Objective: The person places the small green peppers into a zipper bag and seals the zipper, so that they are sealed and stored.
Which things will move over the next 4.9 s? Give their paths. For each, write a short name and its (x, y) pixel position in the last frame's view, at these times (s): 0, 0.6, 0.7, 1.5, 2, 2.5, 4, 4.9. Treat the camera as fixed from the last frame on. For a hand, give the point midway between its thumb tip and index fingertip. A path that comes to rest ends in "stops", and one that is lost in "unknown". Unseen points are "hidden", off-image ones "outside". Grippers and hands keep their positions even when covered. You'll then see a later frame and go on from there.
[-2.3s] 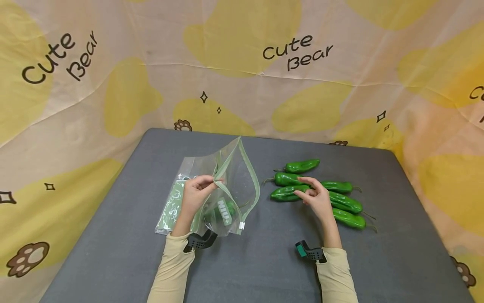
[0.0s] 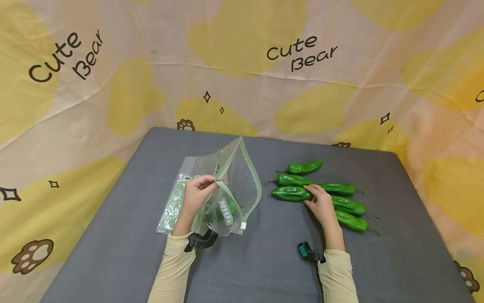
green pepper: (293, 194) (296, 192) (299, 190) (309, 183) (313, 181) (315, 180) (314, 187) (313, 187)

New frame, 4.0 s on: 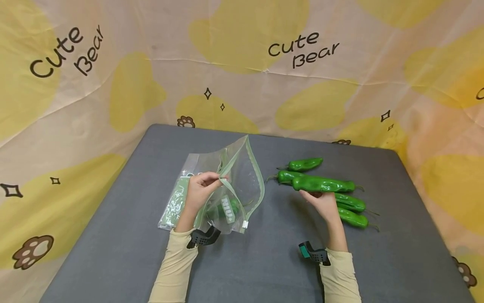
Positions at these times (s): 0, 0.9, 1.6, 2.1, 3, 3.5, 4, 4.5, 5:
green pepper: (315, 183) (314, 184) (313, 183) (297, 182) (276, 185) (275, 187) (267, 186) (253, 192) (251, 192)
right hand: (302, 191) (297, 189) (295, 189) (282, 187) (261, 192) (260, 193) (261, 191) (263, 188) (264, 188)

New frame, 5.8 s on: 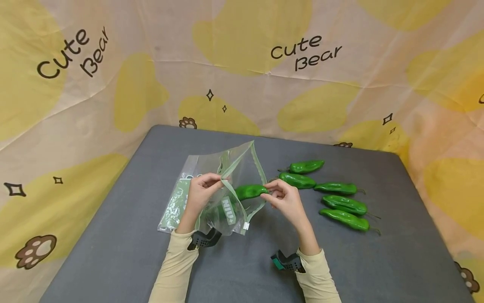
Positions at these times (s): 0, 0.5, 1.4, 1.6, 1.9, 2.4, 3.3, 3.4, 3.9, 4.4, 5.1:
green pepper: (248, 192) (244, 192) (239, 192) (237, 198) (236, 198) stops
right hand: (260, 192) (259, 190) (256, 193) (256, 192) (257, 193) (267, 186) (284, 178) (285, 178) (285, 180) stops

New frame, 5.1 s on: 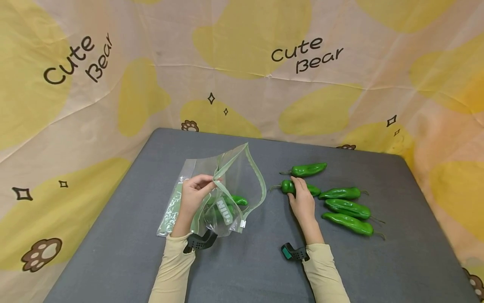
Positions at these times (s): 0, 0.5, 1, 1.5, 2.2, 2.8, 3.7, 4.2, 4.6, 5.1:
green pepper: (299, 188) (300, 182) (300, 182) (299, 185) (296, 185) (296, 188) (287, 188) (280, 189) (276, 190) (274, 190)
right hand: (287, 186) (299, 179) (299, 179) (299, 180) (301, 181) (307, 183) (301, 185) (294, 185) (291, 186) (287, 188)

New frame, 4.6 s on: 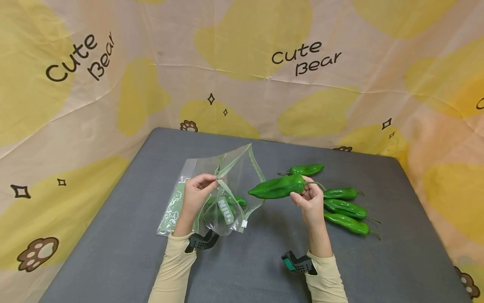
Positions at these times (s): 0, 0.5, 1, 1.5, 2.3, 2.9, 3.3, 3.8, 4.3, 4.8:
green pepper: (278, 188) (276, 188) (263, 188) (257, 191) (250, 198) (247, 199) (247, 199) (244, 199) (237, 201) (235, 201)
right hand: (290, 185) (287, 187) (274, 189) (269, 190) (259, 195) (254, 198) (256, 195) (255, 196) (258, 197) (258, 200)

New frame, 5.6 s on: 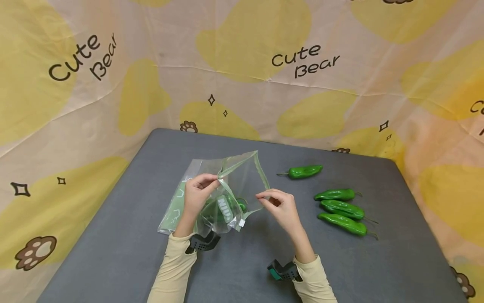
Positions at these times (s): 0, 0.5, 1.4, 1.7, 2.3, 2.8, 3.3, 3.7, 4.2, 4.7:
green pepper: (343, 223) (343, 223) (343, 223) (343, 223) (343, 223) (345, 220) (343, 220) (345, 215) (352, 207) (354, 208)
left hand: (216, 181) (212, 178) (211, 177) (213, 178) (210, 178) stops
right hand: (256, 199) (266, 197) (295, 202) (306, 206) (334, 213) (344, 222) (342, 225) (344, 221) (351, 216) (349, 214)

